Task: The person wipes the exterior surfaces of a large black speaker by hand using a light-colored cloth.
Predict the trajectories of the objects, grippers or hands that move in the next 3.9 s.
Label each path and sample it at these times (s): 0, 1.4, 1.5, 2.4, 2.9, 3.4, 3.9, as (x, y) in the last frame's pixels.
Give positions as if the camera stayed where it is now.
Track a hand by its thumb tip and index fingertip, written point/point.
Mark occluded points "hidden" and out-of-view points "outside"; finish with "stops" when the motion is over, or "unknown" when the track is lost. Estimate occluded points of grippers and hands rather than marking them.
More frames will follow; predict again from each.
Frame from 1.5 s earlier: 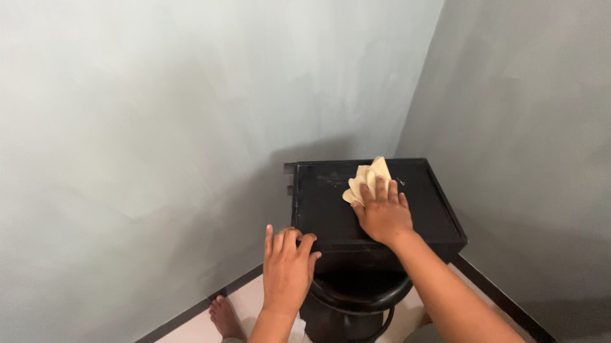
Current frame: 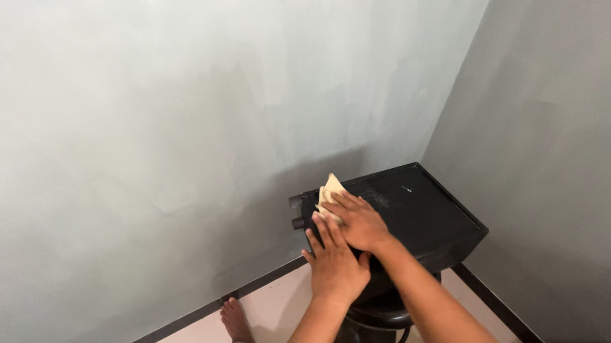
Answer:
light yellow cloth: (331, 198) (397, 196) (400, 193) (397, 187) (397, 186) (397, 186) (347, 240)
left hand: (368, 256)/(326, 217) (356, 228)/(315, 212) (359, 230)/(315, 212) (362, 235)/(317, 212) (359, 243)/(320, 216) (358, 244)/(323, 219) (349, 228)/(314, 212)
right hand: (326, 222)/(323, 202) (392, 217)/(407, 195) (390, 205)/(410, 181) (393, 203)/(404, 183) (391, 203)/(403, 183) (390, 203)/(403, 184) (355, 260)/(348, 238)

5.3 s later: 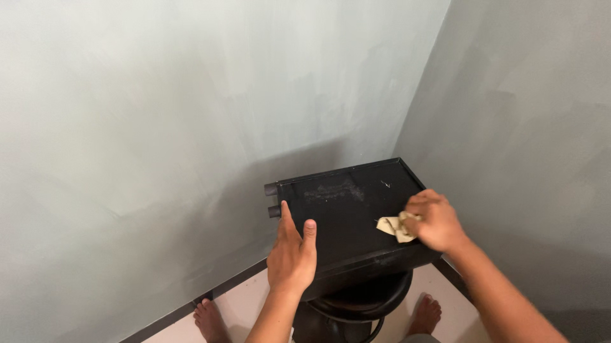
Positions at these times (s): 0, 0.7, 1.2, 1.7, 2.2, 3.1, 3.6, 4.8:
light yellow cloth: (400, 227) (306, 199) (296, 193) (401, 182) (366, 192) (399, 209) (356, 233) (352, 224)
left hand: (313, 219)/(280, 202) (321, 218)/(277, 199) (331, 228)/(286, 204) (331, 236)/(298, 211) (333, 240)/(301, 212) (331, 238)/(296, 212) (321, 235)/(296, 214) (316, 240)/(294, 222)
right hand: (407, 222)/(405, 220) (310, 207)/(301, 190) (290, 203)/(290, 187) (375, 182)/(383, 173) (341, 187)/(355, 177) (388, 216)/(393, 201) (347, 242)/(348, 229) (348, 238)/(346, 226)

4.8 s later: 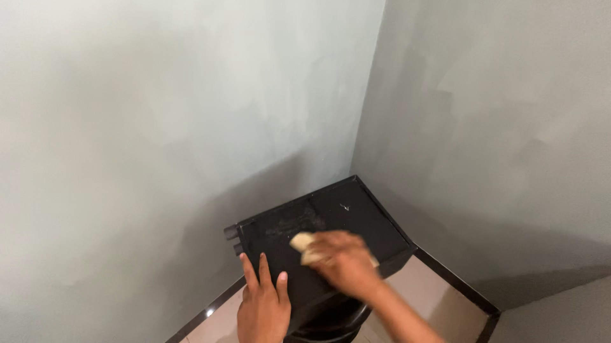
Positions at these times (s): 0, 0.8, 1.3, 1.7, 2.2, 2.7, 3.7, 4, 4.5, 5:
light yellow cloth: (316, 249) (311, 261) (320, 250) (274, 253) (308, 232) (285, 264) (274, 226) (290, 257) (346, 209) (350, 247)
left hand: (283, 273)/(260, 255) (351, 290)/(323, 250) (336, 269)/(333, 245) (298, 273)/(294, 248) (340, 250)/(329, 226) (316, 284)/(305, 254) (306, 236)/(278, 213) (322, 269)/(296, 241) (373, 231)/(357, 201) (372, 273)/(361, 244)
right hand: (314, 264)/(311, 251) (359, 234)/(358, 204) (379, 233)/(388, 211) (379, 232)/(390, 213) (378, 233)/(387, 214) (379, 231)/(389, 212) (383, 230)/(390, 213) (384, 230)/(391, 214) (390, 228)/(403, 212) (373, 229)/(385, 202)

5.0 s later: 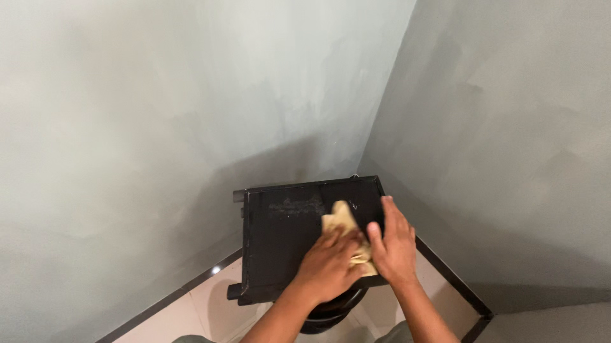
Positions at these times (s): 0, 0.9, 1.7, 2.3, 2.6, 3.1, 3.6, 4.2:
light yellow cloth: (347, 238) (271, 245) (320, 279) (406, 311) (397, 302) (416, 289) (413, 252) (410, 220)
large black speaker: (315, 240) (315, 240) (315, 240) (315, 240) (321, 243) (321, 256) (312, 253) (312, 240)
left hand: (365, 266)/(358, 236) (290, 265)/(274, 235) (322, 281)/(314, 257) (243, 294)/(229, 280) (257, 286)/(244, 271) (253, 282)/(237, 291) (244, 243)/(226, 270) (245, 221)/(232, 251)
right hand: (371, 224)/(388, 198) (365, 222)/(374, 213) (314, 321)/(336, 245) (386, 315)/(412, 291) (380, 298)/(400, 279) (400, 275)/(417, 265) (396, 243)/(414, 234) (392, 216)/(417, 206)

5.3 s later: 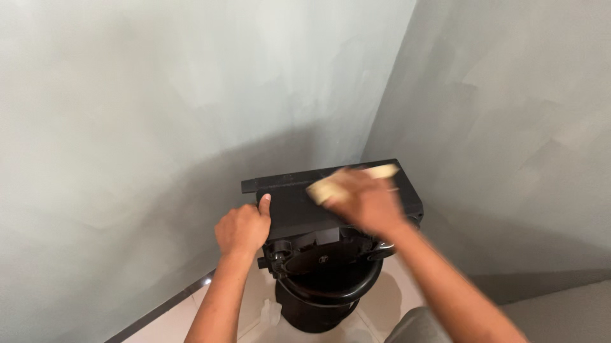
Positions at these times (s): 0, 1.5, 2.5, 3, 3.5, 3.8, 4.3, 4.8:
light yellow cloth: (348, 183) (343, 192) (308, 194) (297, 204) (329, 204) (310, 196) (300, 190) (289, 179)
left hand: (266, 196)/(257, 224) (261, 199)/(259, 232) (258, 199)/(257, 223) (281, 192)/(260, 176) (348, 205)/(341, 183) (314, 205)/(290, 174) (319, 196)/(330, 176) (306, 188)/(288, 159)
right hand: (328, 203)/(334, 176) (312, 194)/(324, 164) (281, 197)/(284, 166) (355, 158)/(359, 138) (366, 168)/(373, 159) (366, 166)/(377, 160) (366, 170)/(376, 165) (366, 171)/(376, 168)

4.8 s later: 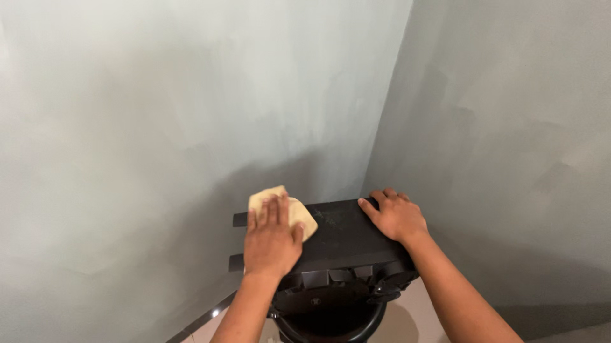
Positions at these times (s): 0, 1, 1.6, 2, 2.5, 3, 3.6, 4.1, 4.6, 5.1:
light yellow cloth: (281, 215) (290, 228) (321, 224) (314, 219) (303, 217) (316, 237) (334, 250) (388, 216) (338, 239) (378, 204)
left hand: (300, 224)/(280, 194) (316, 231)/(296, 204) (341, 236)/(326, 205) (337, 214)/(321, 199) (321, 217)/(307, 198) (338, 249)/(324, 220) (313, 212)/(294, 188) (291, 218)/(283, 199) stops
right hand: (361, 201)/(372, 196) (364, 202)/(376, 198) (369, 201)/(372, 199) (370, 204)/(373, 201) (369, 203)/(373, 201) (370, 201)/(374, 200) (353, 202)/(365, 181) (351, 214)/(368, 184) (308, 254)/(311, 213) (342, 205)/(351, 177)

